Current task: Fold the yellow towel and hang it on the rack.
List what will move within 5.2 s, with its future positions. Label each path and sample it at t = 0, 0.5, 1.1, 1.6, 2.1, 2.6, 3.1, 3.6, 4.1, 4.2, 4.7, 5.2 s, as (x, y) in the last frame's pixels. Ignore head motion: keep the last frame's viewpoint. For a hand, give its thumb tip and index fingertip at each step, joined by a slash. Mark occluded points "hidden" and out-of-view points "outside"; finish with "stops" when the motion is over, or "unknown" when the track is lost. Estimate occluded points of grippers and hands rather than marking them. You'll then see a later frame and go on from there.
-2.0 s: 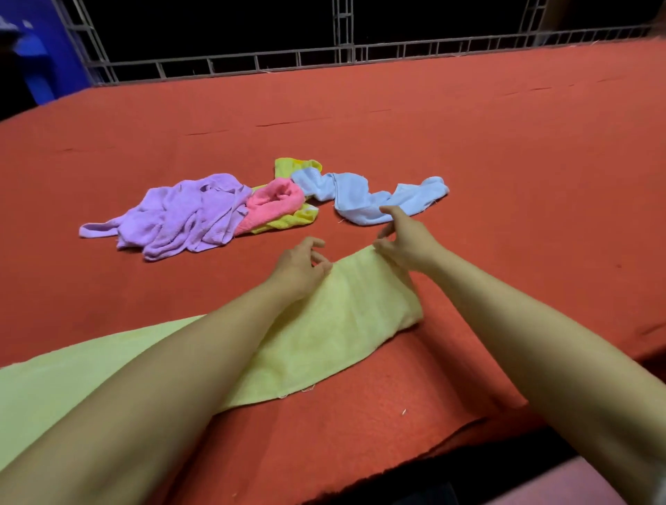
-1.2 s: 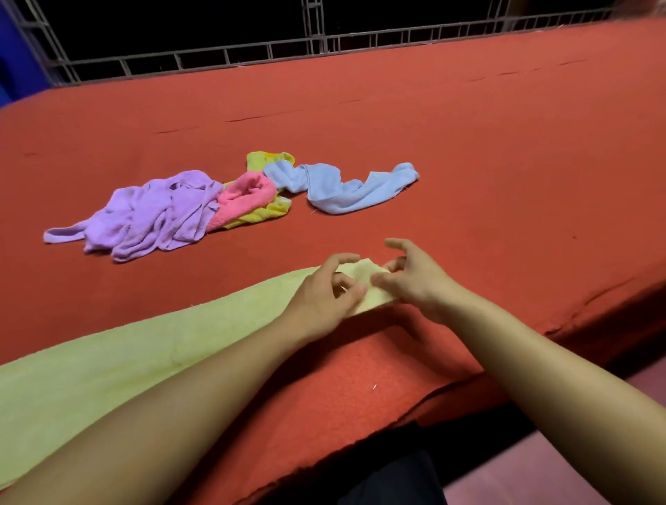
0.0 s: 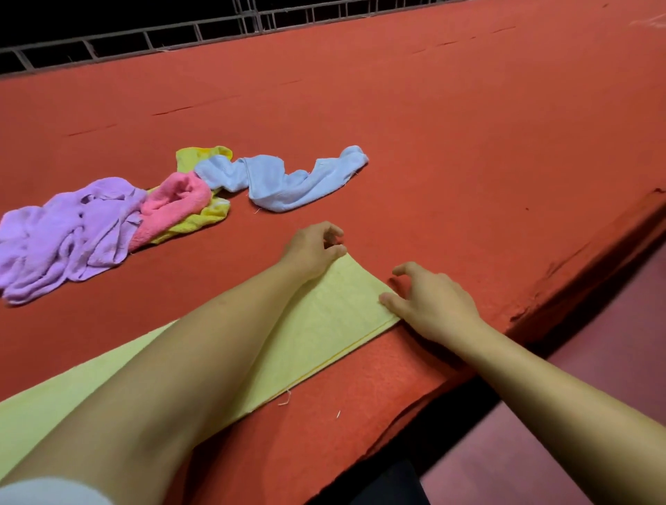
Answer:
pale yellow towel: (276, 359) (119, 399) (106, 411) (127, 411) (127, 411) (127, 411) (127, 411) (142, 375) (149, 372) (137, 379) (102, 443) (115, 442)
left hand: (344, 250)/(342, 237) (387, 333)/(384, 307) (374, 317)/(378, 299) (358, 331)/(364, 313) outside/(67, 485) outside outside outside outside outside outside outside
right hand: (381, 291)/(393, 268) (393, 302)/(389, 269) (391, 317)/(373, 280) (394, 313)/(377, 276) (192, 445)/(168, 423) (142, 479)/(118, 460) (53, 483)/(28, 455) outside outside outside outside outside

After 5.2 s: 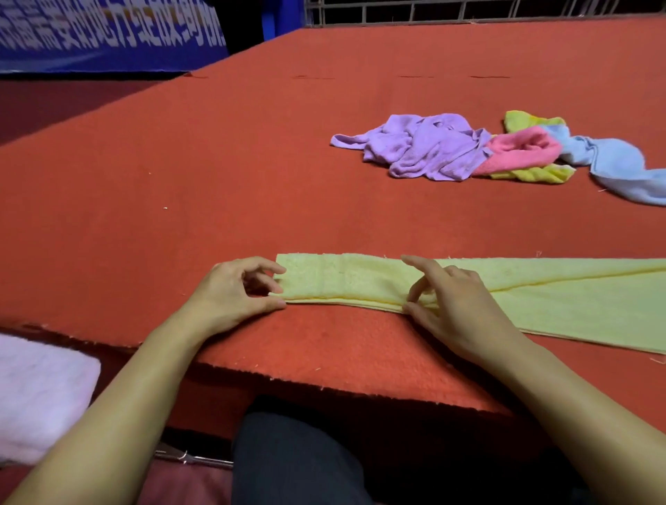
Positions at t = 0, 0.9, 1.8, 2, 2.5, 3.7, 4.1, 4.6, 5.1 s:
pale yellow towel: (520, 292) (430, 273) (461, 280) (465, 291) (481, 296) (501, 298) (506, 299) (510, 302) (488, 294)
left hand: (285, 305)/(285, 277) (619, 263)/(610, 241) (636, 272)/(644, 248) (651, 299)/(660, 272) (651, 335)/(658, 309) (450, 300)/(449, 287) (436, 287)/(441, 277) (382, 280)/(382, 271) (302, 292)/(300, 278)
right hand: (403, 305)/(399, 256) outside outside outside outside (547, 322)/(532, 296) (567, 334)/(561, 303) (564, 329)/(558, 303) (498, 335)/(491, 310)

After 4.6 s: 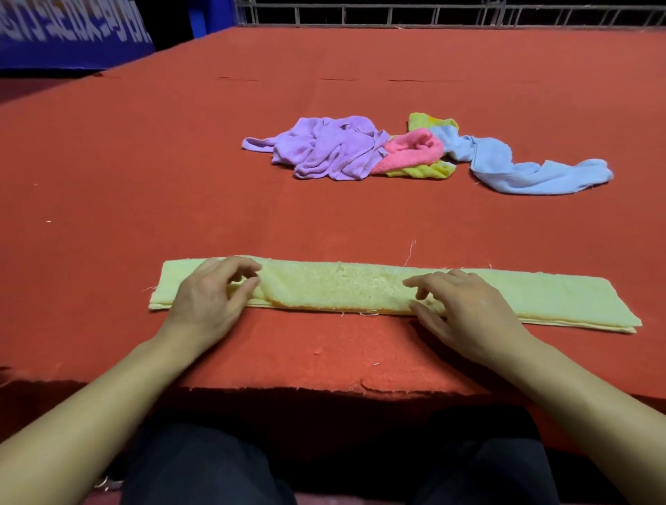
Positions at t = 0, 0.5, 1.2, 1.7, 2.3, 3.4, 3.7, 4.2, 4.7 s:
pale yellow towel: (375, 288) (355, 283) (377, 284) (382, 279) (374, 279) (358, 287) (361, 278) (480, 299) (388, 281)
left hand: (256, 279)/(257, 270) (179, 297)/(182, 284) (172, 265)/(176, 252) (164, 258)/(154, 235) (126, 291)/(110, 266) (532, 297)/(543, 286) (571, 272)/(569, 265) (590, 287)/(602, 265) (607, 293)/(615, 272)
right hand: (414, 308)/(409, 286) (364, 319)/(358, 298) (240, 270)/(234, 260) (161, 262)/(172, 242) (141, 267)/(141, 244) (604, 303)/(610, 284) (592, 304)/(604, 281) (594, 307)/(612, 276) (609, 295)/(617, 274)

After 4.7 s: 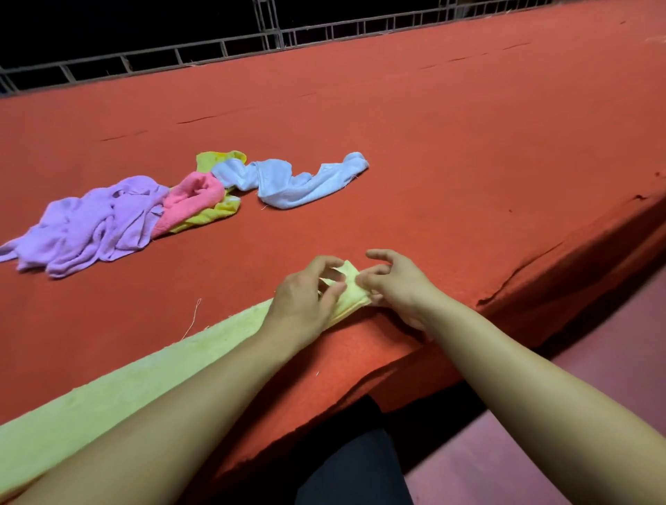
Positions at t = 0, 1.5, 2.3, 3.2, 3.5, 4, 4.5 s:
pale yellow towel: (135, 380) (199, 360) outside outside outside outside outside
left hand: (345, 285)/(345, 264) (147, 296)/(121, 276) outside (66, 413)/(68, 372) (88, 419)/(75, 375) (80, 390)/(89, 370) (105, 368)/(103, 339)
right hand: (356, 281)/(362, 257) (154, 258)/(145, 230) outside (66, 403)/(74, 368) (91, 404)/(91, 364) (146, 369)/(117, 341) (119, 378)/(101, 338)

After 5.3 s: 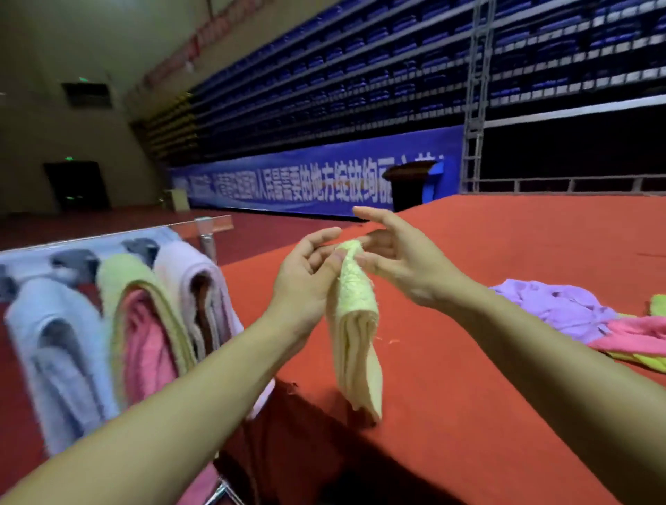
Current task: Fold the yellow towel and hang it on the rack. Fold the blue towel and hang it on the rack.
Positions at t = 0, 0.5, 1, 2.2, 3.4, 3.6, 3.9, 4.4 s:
pale yellow towel: (356, 323) (137, 475) (41, 449) (112, 383) hidden hidden hidden hidden
left hand: (345, 253)/(344, 234) (50, 368)/(62, 343) outside outside/(3, 244) (437, 304)/(442, 289) (523, 327)/(524, 315) (602, 368)/(602, 354) (636, 388)/(637, 376)
right hand: (354, 260)/(351, 215) (44, 381)/(42, 320) (31, 325)/(21, 293) (43, 255)/(32, 211) (458, 319)/(453, 292) (556, 353)/(552, 327) outside outside

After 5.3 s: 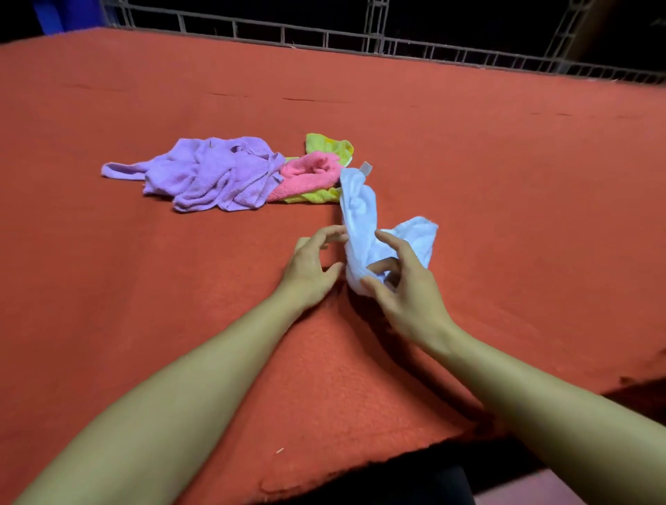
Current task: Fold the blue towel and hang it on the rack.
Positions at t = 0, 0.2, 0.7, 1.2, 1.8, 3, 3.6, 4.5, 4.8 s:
light blue towel: (366, 237) (372, 252) (344, 288) (246, 371) (248, 273) (249, 345) (273, 338) (310, 330) (318, 329)
left hand: (338, 269)/(346, 233) (344, 268)/(357, 228) (297, 186)/(298, 149) (189, 275)/(186, 217) (160, 202)/(149, 157) (269, 290)/(271, 260) (328, 277)/(332, 249) (360, 274)/(362, 254) (370, 265)/(373, 247)
right hand: (364, 278)/(376, 236) (370, 288)/(378, 240) (381, 220)/(393, 156) (300, 298)/(285, 230) (314, 210)/(324, 149) (339, 275)/(346, 243) (388, 276)/(391, 241) (404, 275)/(392, 242) (425, 262)/(414, 236)

